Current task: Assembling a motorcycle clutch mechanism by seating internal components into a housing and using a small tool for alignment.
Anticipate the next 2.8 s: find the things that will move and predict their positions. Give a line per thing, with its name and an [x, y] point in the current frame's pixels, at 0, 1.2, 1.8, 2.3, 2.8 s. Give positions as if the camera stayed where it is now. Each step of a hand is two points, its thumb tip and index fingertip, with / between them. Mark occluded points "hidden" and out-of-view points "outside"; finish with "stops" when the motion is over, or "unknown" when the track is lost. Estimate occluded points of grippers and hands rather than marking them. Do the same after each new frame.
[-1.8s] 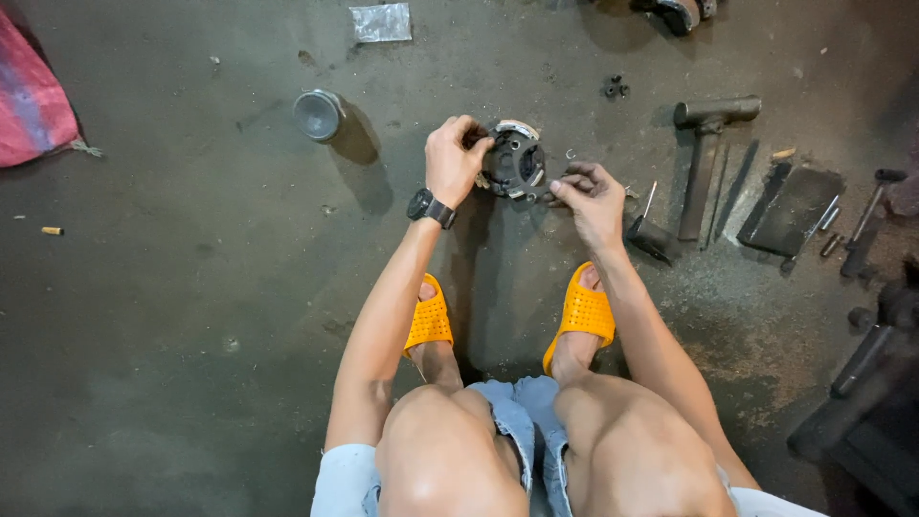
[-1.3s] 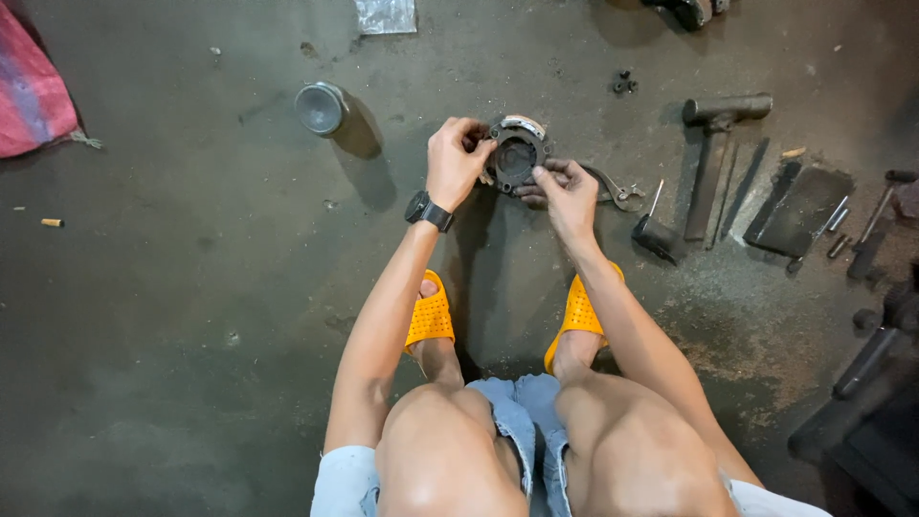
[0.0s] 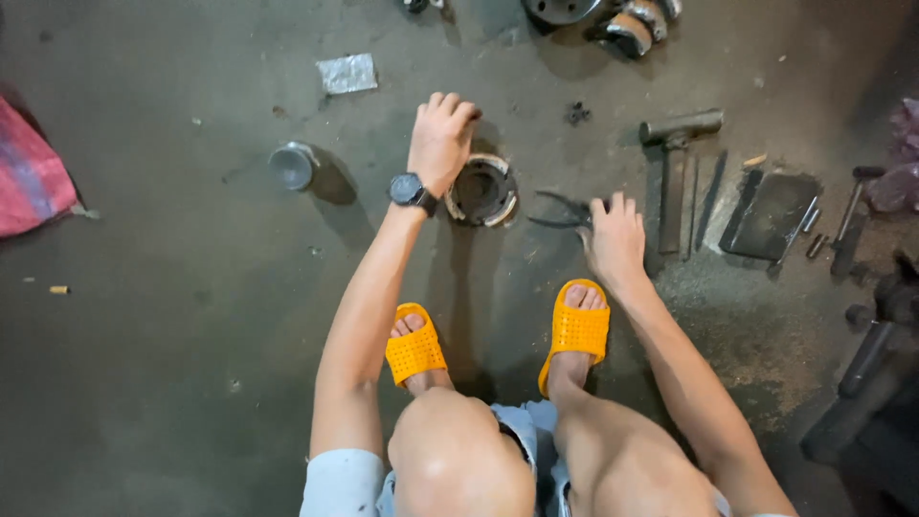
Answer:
dark-handled pliers: [577, 214] [486, 217] [486, 215] [489, 216] [492, 210]
left hand: [474, 121]/[475, 117] [456, 185]/[445, 171] [463, 188]/[459, 183] stops
right hand: [583, 233]/[596, 211] [489, 207]/[499, 238] [486, 211]/[501, 228] [487, 210]/[500, 228] [497, 209]/[503, 229]

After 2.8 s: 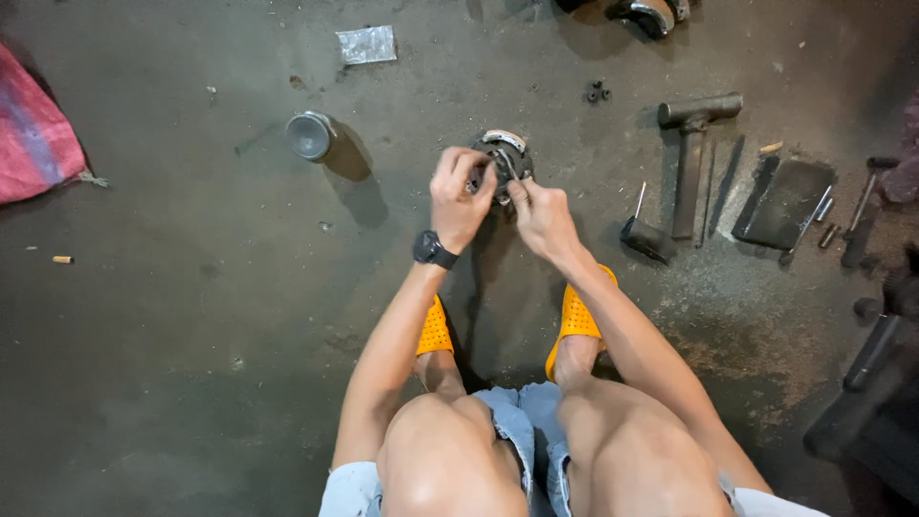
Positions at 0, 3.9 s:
dark-handled pliers: [515, 178] [559, 185]
left hand: [482, 160]/[482, 160] [501, 200]/[501, 130]
right hand: [515, 183]/[519, 205] [557, 192]/[574, 180]

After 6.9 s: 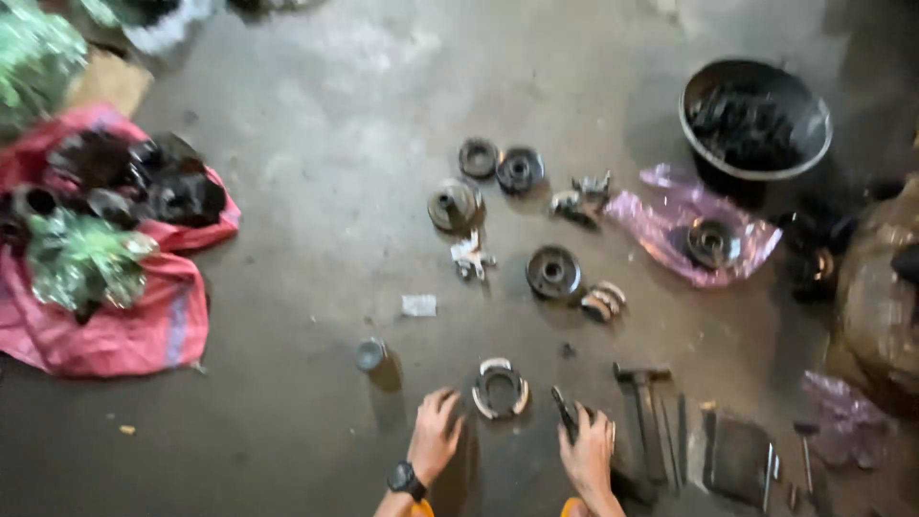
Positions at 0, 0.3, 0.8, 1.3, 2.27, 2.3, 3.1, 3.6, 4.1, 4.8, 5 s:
left hand: [461, 418]/[459, 396] [450, 423]/[448, 403] [458, 444]/[455, 428] [464, 439]/[462, 422] [474, 447]/[471, 432] [474, 447]/[471, 433] [479, 450]/[476, 435] [481, 452]/[476, 436] [486, 448]/[480, 430] stops
right hand: [563, 426]/[576, 407] [548, 419]/[562, 400] [539, 420]/[547, 405] [539, 420]/[543, 408] [533, 425]/[536, 415] [532, 425]/[536, 415] [530, 428]/[534, 419] stops

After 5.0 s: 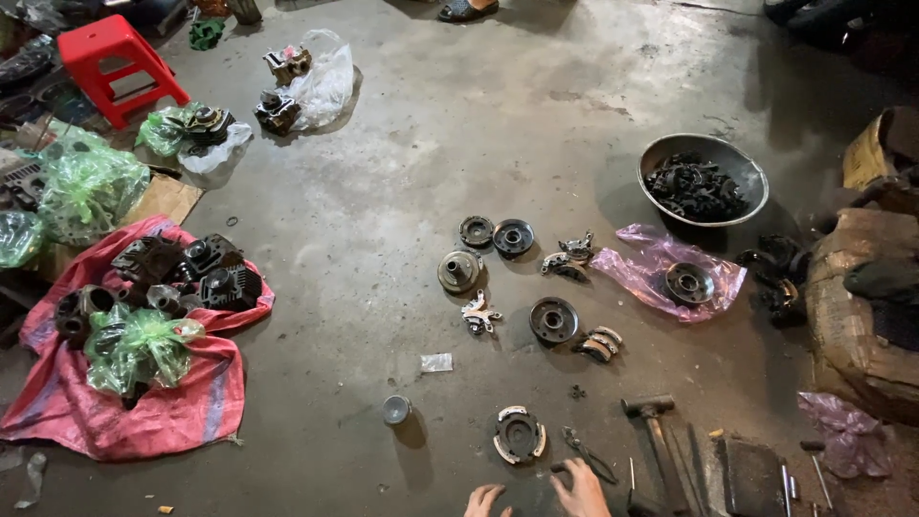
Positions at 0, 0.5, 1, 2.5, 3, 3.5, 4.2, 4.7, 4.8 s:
left hand: [517, 500]/[508, 484] [516, 500]/[508, 486] [511, 497]/[505, 483] [505, 303]/[494, 304] [471, 324]/[461, 331] [468, 323]/[457, 329] [474, 320]/[463, 326] [425, 330]/[415, 331] [405, 337]/[395, 339]

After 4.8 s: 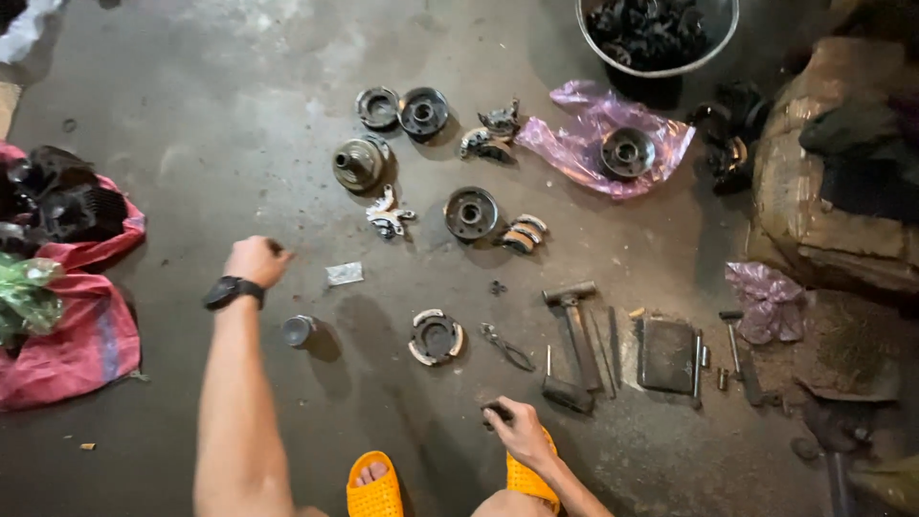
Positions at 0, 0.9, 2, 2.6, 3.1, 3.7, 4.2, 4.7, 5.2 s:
dark-handled pliers: [504, 346] [504, 346] [542, 333] [474, 398] [460, 377] [452, 372] [458, 378] stops
left hand: [290, 254]/[282, 257] [414, 344]/[396, 338] [434, 374]/[415, 319] [433, 372]/[425, 315] [433, 369]/[420, 307] [434, 366]/[418, 307] [364, 348]/[360, 343] [381, 336]/[372, 336] [397, 363]/[399, 364]
right hand: [486, 412]/[491, 420] [511, 395]/[510, 392] [506, 333]/[502, 338] [466, 401]/[476, 417] [451, 382]/[460, 399] [439, 378]/[448, 386] [442, 381]/[458, 386] [448, 382]/[457, 397] [449, 380]/[457, 394]

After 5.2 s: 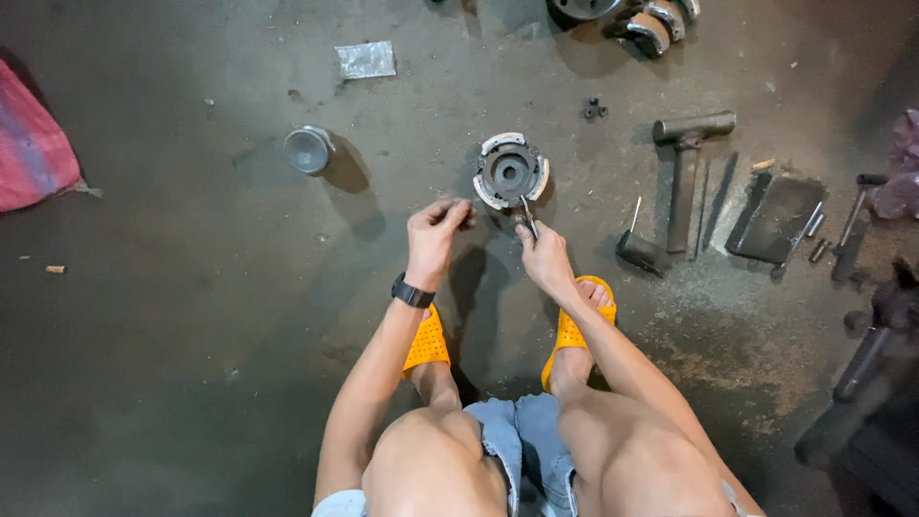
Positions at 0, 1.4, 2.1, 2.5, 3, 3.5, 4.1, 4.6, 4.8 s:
dark-handled pliers: [530, 221] [527, 219] [529, 221] [528, 220] [530, 216] [528, 215] [528, 217] [534, 235] [542, 237]
left hand: [465, 204]/[467, 205] [510, 195]/[504, 192] [514, 197]/[506, 197] [508, 209]/[504, 192] [516, 206]/[507, 195] [512, 209]/[506, 195] [512, 211]/[506, 198] [515, 205]/[506, 196] [503, 211]/[502, 200]
right hand: [519, 226]/[523, 240] [524, 225]/[524, 240] [523, 224]/[525, 240] [523, 224]/[524, 238] [526, 220]/[533, 238] [521, 217]/[528, 235] [521, 217]/[526, 233] [534, 251]/[543, 246] [538, 257]/[541, 260]

